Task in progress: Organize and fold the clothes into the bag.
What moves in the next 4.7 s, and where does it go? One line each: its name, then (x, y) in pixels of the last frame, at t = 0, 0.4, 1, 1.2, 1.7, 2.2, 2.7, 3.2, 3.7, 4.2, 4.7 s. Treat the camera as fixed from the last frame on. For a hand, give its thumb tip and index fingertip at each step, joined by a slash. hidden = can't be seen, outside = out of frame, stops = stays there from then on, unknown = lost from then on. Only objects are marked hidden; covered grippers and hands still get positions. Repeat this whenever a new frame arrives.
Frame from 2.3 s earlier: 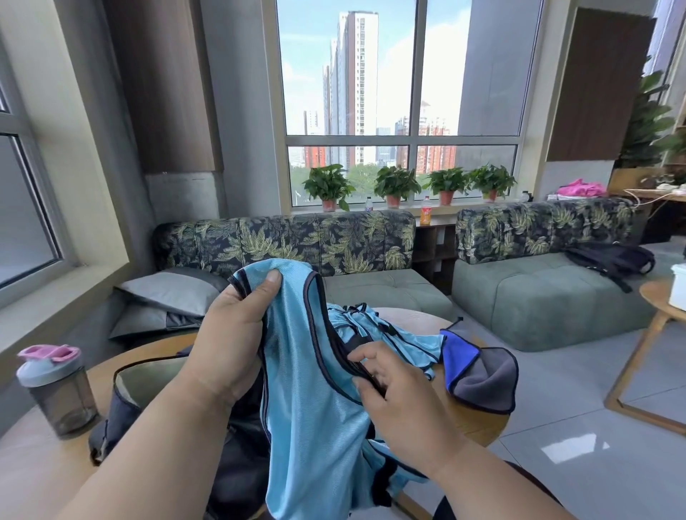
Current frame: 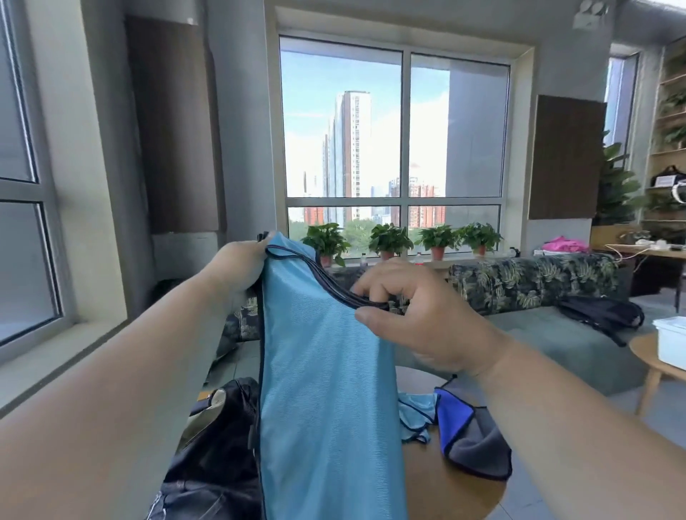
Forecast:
light blue sports vest with black trim: (327, 407) (327, 423) (326, 437) (324, 446) (334, 445) (330, 453) (332, 450) (320, 439) (317, 446) (329, 455) (343, 453)
left hand: (267, 240)/(275, 259) (283, 252)/(291, 282) (301, 276)/(310, 302) (302, 288)/(316, 307) (298, 313)/(307, 294) (283, 328)/(295, 328) (319, 376)/(329, 365) (298, 336)/(320, 342) (303, 328)/(326, 339) (296, 332)/(313, 344) (292, 386)/(324, 400)
right hand: (359, 316)/(390, 321) (356, 363)/(376, 369) (331, 339)/(350, 330) (341, 318)/(337, 327) (345, 321)/(352, 323) (336, 326)/(348, 334) (336, 319)/(348, 329) (348, 309)/(350, 313) (352, 387)/(340, 369) (341, 435)/(331, 430) (348, 381)/(336, 380)

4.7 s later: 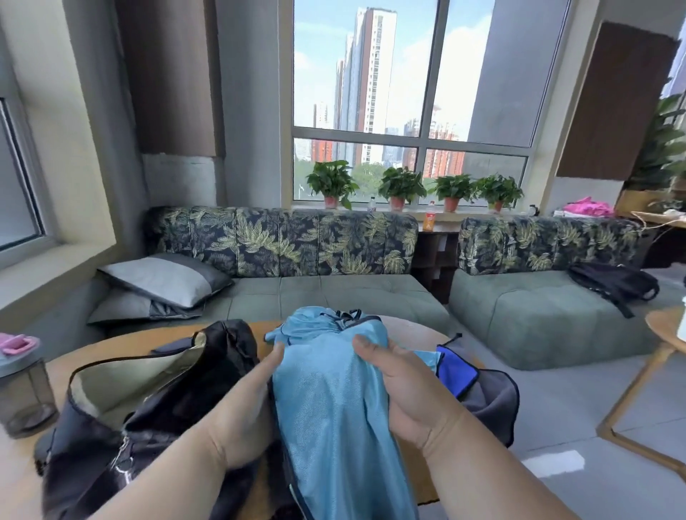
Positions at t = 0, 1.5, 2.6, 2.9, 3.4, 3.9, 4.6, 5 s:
light blue sports vest with black trim: (338, 423) (348, 457) (346, 475) (349, 455) (362, 450) (348, 474) (347, 468) (356, 475)
left hand: (282, 340)/(320, 358) (280, 397)/(335, 438) (300, 405)/(321, 395) (295, 394)/(295, 386) (317, 420)/(330, 430) (283, 377)/(303, 378) (292, 409)/(298, 383) (292, 407)/(302, 396)
right hand: (352, 343)/(336, 339) (372, 373)/(348, 372) (386, 388)/(358, 382) (395, 379)/(377, 375) (392, 379)/(375, 373) (391, 393)/(379, 387) (386, 397)/(388, 383) (393, 395)/(400, 352)

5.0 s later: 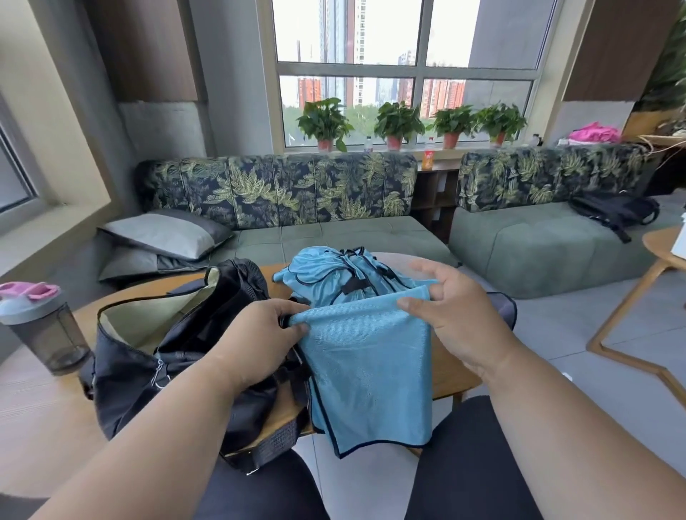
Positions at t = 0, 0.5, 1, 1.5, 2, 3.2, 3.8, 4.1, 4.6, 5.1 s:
light blue sports vest with black trim: (370, 370) (369, 355) (371, 235) (350, 384) (361, 397) (361, 364) (362, 356) (365, 345) (367, 326) (371, 318)
left hand: (307, 321)/(316, 311) (317, 294)/(313, 303) (308, 216)/(307, 207) (299, 434)/(293, 427) (303, 437)/(301, 435) (343, 372)/(331, 342) (356, 392)/(329, 348) (324, 389)/(328, 353) (358, 379)/(339, 369) (353, 364)/(342, 353)
right hand: (400, 302)/(405, 264) (415, 288)/(425, 294) (426, 222)/(430, 224) (407, 415)/(414, 414) (421, 411)/(431, 416) (389, 381)/(416, 390) (391, 355)/(391, 348) (393, 333)/(392, 320) (383, 305)/(384, 293) (383, 287)/(386, 277)

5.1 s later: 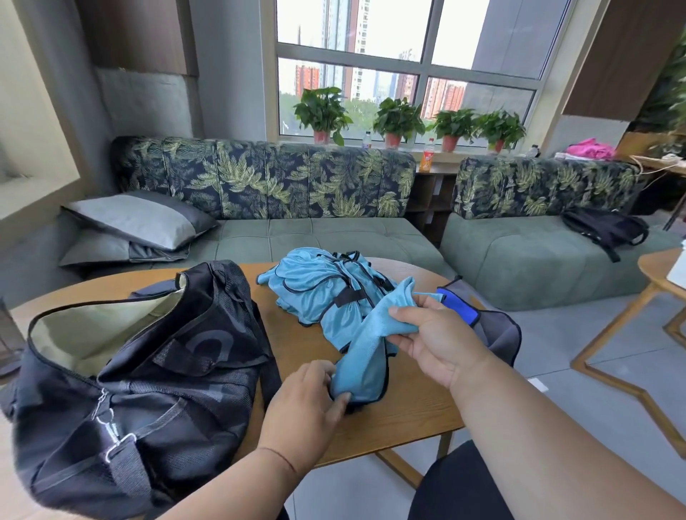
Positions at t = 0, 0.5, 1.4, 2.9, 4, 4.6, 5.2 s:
light blue sports vest with black trim: (370, 345) (369, 332) (319, 431) (336, 419) (343, 416) (333, 411) (234, 389)
left hand: (346, 396)/(334, 383) (331, 384)/(323, 399) (289, 459)/(307, 377) (303, 392)/(302, 367) (320, 384)/(313, 397) (307, 389)/(310, 383) (207, 351)/(221, 340)
right hand: (388, 311)/(392, 299) (391, 287)/(397, 275) (352, 466)/(340, 469) (355, 401)/(361, 375) (370, 409)/(380, 397) (358, 411)/(355, 365) (238, 387)/(236, 349)

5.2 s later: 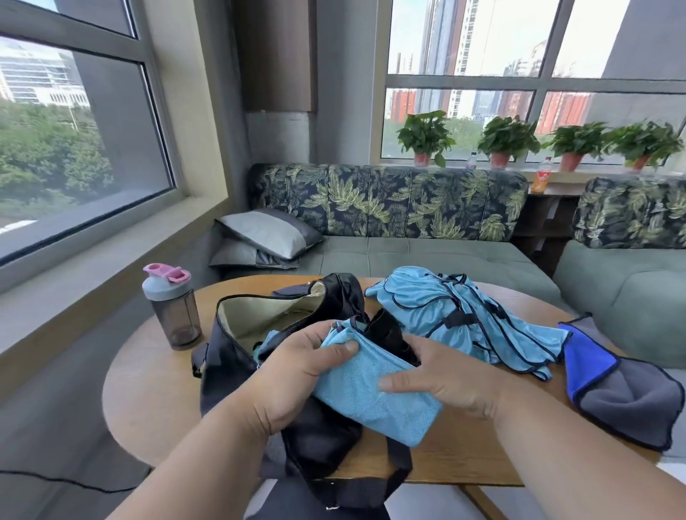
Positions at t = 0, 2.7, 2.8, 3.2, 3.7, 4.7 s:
light blue sports vest with black trim: (373, 384) (290, 323) (288, 322) (288, 327) (284, 332) hidden
black duffel bag: (281, 375) hidden (287, 378) (292, 377) (292, 378) (311, 370)
right hand: (378, 383)/(371, 350) (297, 319)/(307, 324) (297, 317)/(310, 318) (297, 334)/(300, 322) (283, 340)/(301, 317) (383, 312)/(370, 313)

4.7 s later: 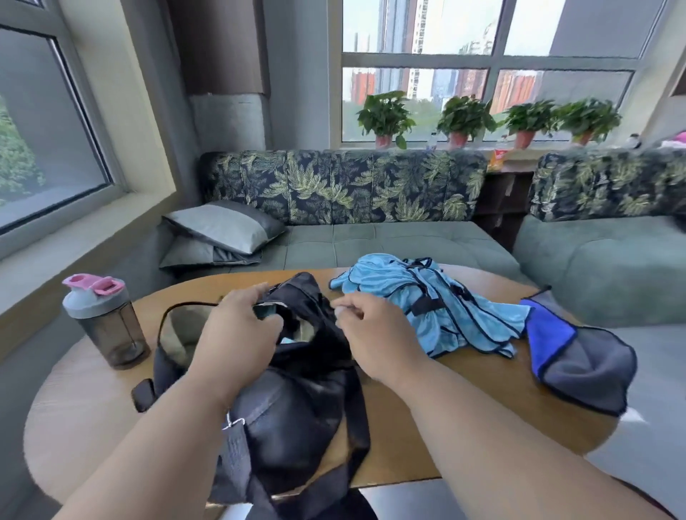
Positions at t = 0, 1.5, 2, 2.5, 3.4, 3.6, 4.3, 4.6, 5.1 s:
light blue sports vest with black trim: (434, 306) (434, 310) (437, 310) (405, 357) (417, 383) (415, 382) (425, 392) (422, 392) (425, 380)
black duffel bag: (268, 381) (270, 348) stops
left hand: (269, 317)/(271, 279) (427, 309)/(426, 299) (430, 308)/(431, 295) (345, 339)/(365, 342) (371, 381)/(359, 381) (410, 344)/(391, 335) (423, 387)/(428, 387) (440, 340)/(428, 350) (442, 354)/(454, 326)
right hand: (341, 310)/(327, 312) (477, 331)/(471, 331) (484, 335)/(488, 322) (444, 382)/(452, 396) (446, 369)/(460, 387) (468, 345)/(483, 338) (462, 337)/(458, 345) (456, 345)/(453, 351) (475, 322)/(459, 328)

